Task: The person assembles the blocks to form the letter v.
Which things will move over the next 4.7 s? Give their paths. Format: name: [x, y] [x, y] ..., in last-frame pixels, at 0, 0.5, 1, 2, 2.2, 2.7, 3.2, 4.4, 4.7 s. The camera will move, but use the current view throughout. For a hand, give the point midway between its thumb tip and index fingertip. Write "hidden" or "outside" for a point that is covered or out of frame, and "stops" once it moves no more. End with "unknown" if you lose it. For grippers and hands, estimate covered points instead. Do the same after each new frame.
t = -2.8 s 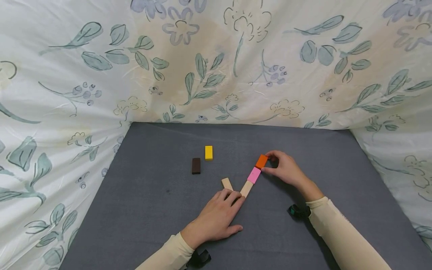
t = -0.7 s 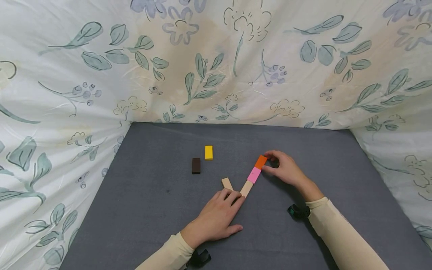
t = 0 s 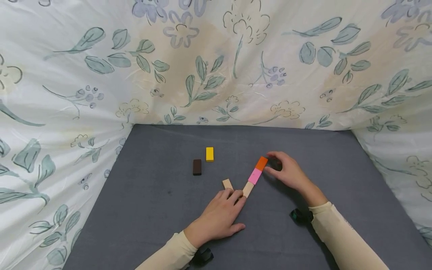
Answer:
left hand: [248, 214] [248, 212] [239, 193] [219, 177] [215, 175] [210, 172] [205, 169] [200, 166] [199, 166]
right hand: [268, 162] [268, 161] [269, 158] [263, 168] [262, 171] [259, 177] [254, 181] [239, 203] [237, 206]

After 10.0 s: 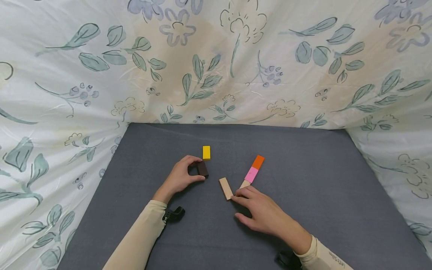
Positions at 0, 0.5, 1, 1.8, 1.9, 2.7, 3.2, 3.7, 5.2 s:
dark brown block: [203, 170] [205, 170] [207, 170] [212, 170] [212, 170] [215, 170] stops
left hand: [205, 169] [207, 169] [209, 171] [214, 171] [214, 171] [217, 172] [218, 171] stops

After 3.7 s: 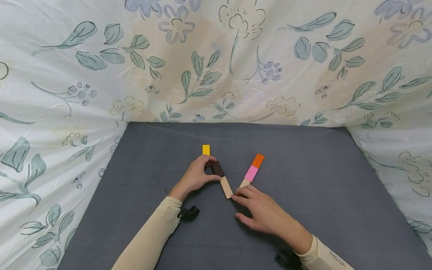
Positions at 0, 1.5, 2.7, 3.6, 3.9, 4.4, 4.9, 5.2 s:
left hand: [220, 170] [221, 171] [221, 171] [219, 166] [216, 163] [211, 160] [207, 156] [206, 154]

